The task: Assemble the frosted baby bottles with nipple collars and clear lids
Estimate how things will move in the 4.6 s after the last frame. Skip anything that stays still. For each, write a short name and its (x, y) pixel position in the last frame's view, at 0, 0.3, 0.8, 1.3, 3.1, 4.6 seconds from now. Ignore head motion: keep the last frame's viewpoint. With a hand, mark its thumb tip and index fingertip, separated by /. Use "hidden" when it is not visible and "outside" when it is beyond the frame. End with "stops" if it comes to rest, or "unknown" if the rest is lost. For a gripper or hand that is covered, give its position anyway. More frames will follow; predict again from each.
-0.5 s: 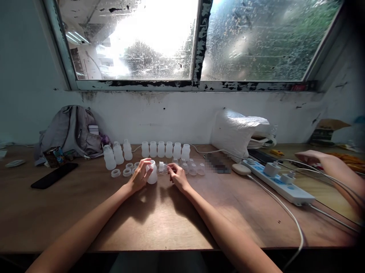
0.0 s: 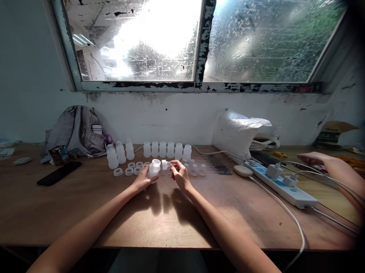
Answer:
frosted baby bottle: (153, 170) (154, 172) (152, 173) (152, 174) (155, 177) (154, 172)
collar with fitted nipple: (165, 165) (165, 167) (164, 169) (163, 170) (166, 174) (162, 166)
left hand: (158, 176)/(154, 167) (156, 178)/(154, 168) (153, 179)/(154, 170) (153, 179)/(154, 171) (156, 186)/(158, 171) (157, 179)/(154, 167)
right hand: (171, 165)/(169, 164) (171, 165)/(169, 165) (170, 166)/(170, 167) (169, 166)/(170, 167) (169, 166)/(173, 174) (178, 168)/(177, 162)

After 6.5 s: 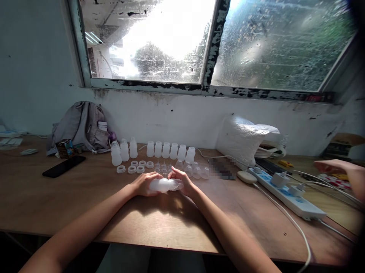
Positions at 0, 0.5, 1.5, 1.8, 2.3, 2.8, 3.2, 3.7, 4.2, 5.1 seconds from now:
frosted baby bottle: (159, 185) (159, 185) (162, 174) (162, 174) (153, 156) (143, 149) stops
collar with fitted nipple: (171, 184) (171, 185) (163, 164) (162, 164) (153, 146) (143, 142) stops
clear bottle lid: (177, 184) (177, 185) (163, 161) (163, 160) (153, 142) (143, 139) stops
frosted collar ring: hidden hidden (141, 169) (141, 169) (141, 169) (141, 169) (141, 169) (141, 169) (142, 169) (154, 169)
clear silicone nipple: hidden hidden hidden hidden hidden hidden hidden (171, 169) (172, 170) (159, 168)
left hand: (159, 193)/(164, 180) (160, 194)/(164, 181) (164, 185)/(162, 174) (164, 177)/(159, 163) (156, 144)/(152, 141) (148, 140)/(143, 138) (146, 140)/(143, 135) (148, 146)/(149, 145) (145, 171)/(147, 164) (155, 170)/(154, 165)
right hand: (174, 166)/(170, 178) (173, 167)/(170, 179) (178, 162)/(172, 167) (177, 164)/(171, 169) (177, 163)/(171, 169) (175, 164)/(170, 170) (175, 165)/(170, 170) (173, 170)/(172, 173) (172, 172)/(170, 168) (162, 170)/(159, 167)

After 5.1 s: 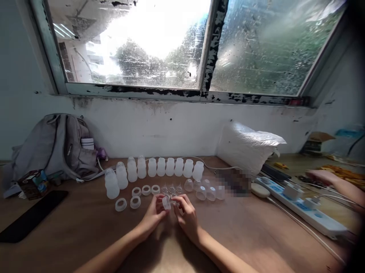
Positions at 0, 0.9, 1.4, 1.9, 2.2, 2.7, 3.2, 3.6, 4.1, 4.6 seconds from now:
frosted collar ring: (166, 203) (165, 208) (169, 211) (170, 217) (171, 216) (169, 214) (162, 210) (163, 209) (164, 210) (177, 196)
clear silicone nipple: (172, 201) (168, 210) (171, 212) (171, 213) (171, 214) (172, 214) (168, 212) (170, 211) (171, 211) (182, 196)
left hand: (170, 208)/(165, 197) (175, 216)/(169, 204) (178, 220)/(174, 205) (177, 226)/(175, 210) (177, 225)/(177, 215) (174, 226)/(175, 210) (160, 210)/(163, 205) (167, 210)/(168, 204) (170, 214)/(168, 205) (165, 209)/(166, 201)
right hand: (176, 204)/(172, 199) (178, 221)/(168, 207) (176, 212)/(174, 204) (173, 217)/(171, 213) (174, 218)/(177, 219) (170, 213)/(172, 212) (171, 211)/(170, 202) (174, 208)/(174, 213) (176, 206)/(175, 210) (185, 194)/(185, 195)

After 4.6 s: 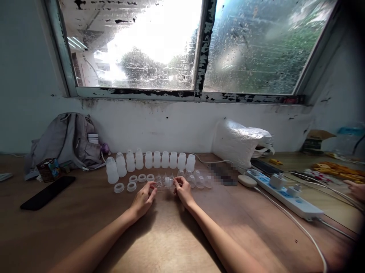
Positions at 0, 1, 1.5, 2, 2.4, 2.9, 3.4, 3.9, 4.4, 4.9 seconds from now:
frosted baby bottle: (149, 160) (149, 160) (153, 188) (155, 188) (157, 193) (156, 194) (157, 196) (157, 194) (160, 195) (157, 192)
frosted collar ring: (168, 182) (170, 184) (168, 186) (168, 182) (166, 186) (166, 187) (167, 190) (165, 188) (167, 189) (165, 185)
left hand: (155, 190)/(157, 185) (150, 154)/(149, 154) (152, 184)/(152, 180) (156, 195)/(155, 178) (156, 201)/(160, 185) (156, 201)/(160, 185) (157, 204)/(162, 187) (161, 201)/(160, 185) (163, 201)/(162, 185) (163, 197)/(162, 187)
right hand: (174, 180)/(174, 181) (175, 180)/(175, 181) (174, 180)/(174, 182) (174, 179)/(174, 179) (172, 182)/(171, 180) (172, 182)/(171, 182) (171, 181)/(175, 189) (170, 182)/(171, 186) (168, 183)/(165, 186) (168, 186)/(162, 184)

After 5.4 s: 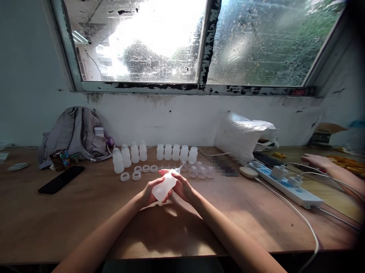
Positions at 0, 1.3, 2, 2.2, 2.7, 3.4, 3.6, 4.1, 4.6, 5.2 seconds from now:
frosted baby bottle: (163, 189) (159, 176) (158, 176) (161, 177) (161, 179) (160, 181) (161, 181) (160, 183) (159, 187) (162, 188)
frosted collar ring: (172, 177) (166, 170) (165, 170) (168, 172) (169, 174) (171, 177) (171, 176) (170, 178) (170, 183) (172, 183)
clear silicone nipple: (179, 169) (171, 167) (170, 167) (173, 170) (173, 172) (176, 175) (176, 174) (176, 176) (176, 181) (177, 179)
clear bottle lid: (184, 168) (183, 167) (177, 163) (174, 168) (174, 172) (176, 173) (177, 172) (176, 174) (176, 179) (177, 177)
left hand: (165, 175)/(174, 187) (160, 182)/(158, 168) (159, 182)/(157, 170) (161, 184)/(159, 172) (162, 186)/(161, 174) (164, 183)/(164, 173) (163, 183)/(164, 173) (163, 184)/(164, 173) (162, 188)/(164, 176) (164, 190)/(166, 175)
right hand: (173, 173)/(162, 172) (183, 170)/(181, 169) (181, 162)/(182, 158) (179, 168)/(177, 162) (177, 170)/(175, 166) (176, 173)/(174, 171) (177, 176)/(174, 170) (175, 174)/(173, 173) (175, 183)/(172, 177) (175, 180)/(172, 176)

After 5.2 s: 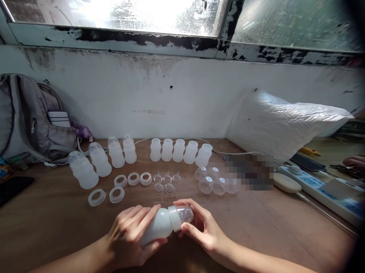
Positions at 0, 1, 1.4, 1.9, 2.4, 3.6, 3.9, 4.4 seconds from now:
frosted baby bottle: (156, 227) (164, 221) (164, 223) (142, 148) stops
frosted collar ring: (174, 218) (166, 208) (165, 208) (143, 139) stops
clear silicone nipple: (184, 215) (167, 202) (165, 199) (143, 133) hidden (141, 136) stops
clear bottle lid: (185, 215) (167, 201) (165, 198) (143, 132) (143, 136) stops
frosted collar ring: (97, 197) (97, 197) (97, 197) (97, 197) (97, 197) (97, 197) (99, 196) (129, 191)
left hand: (160, 239)/(164, 207) (168, 250)/(163, 195) (171, 210)/(169, 191) (150, 138)/(144, 129) (148, 139)/(142, 133) (133, 176)/(132, 172) (104, 199)/(109, 187) (133, 196)/(135, 183)
right hand: (182, 225)/(175, 206) (185, 222)/(179, 199) (184, 216)/(180, 205) (184, 214)/(180, 206) (184, 215)/(179, 207) (183, 216)/(179, 207) (183, 208)/(176, 205) (177, 211)/(168, 193)

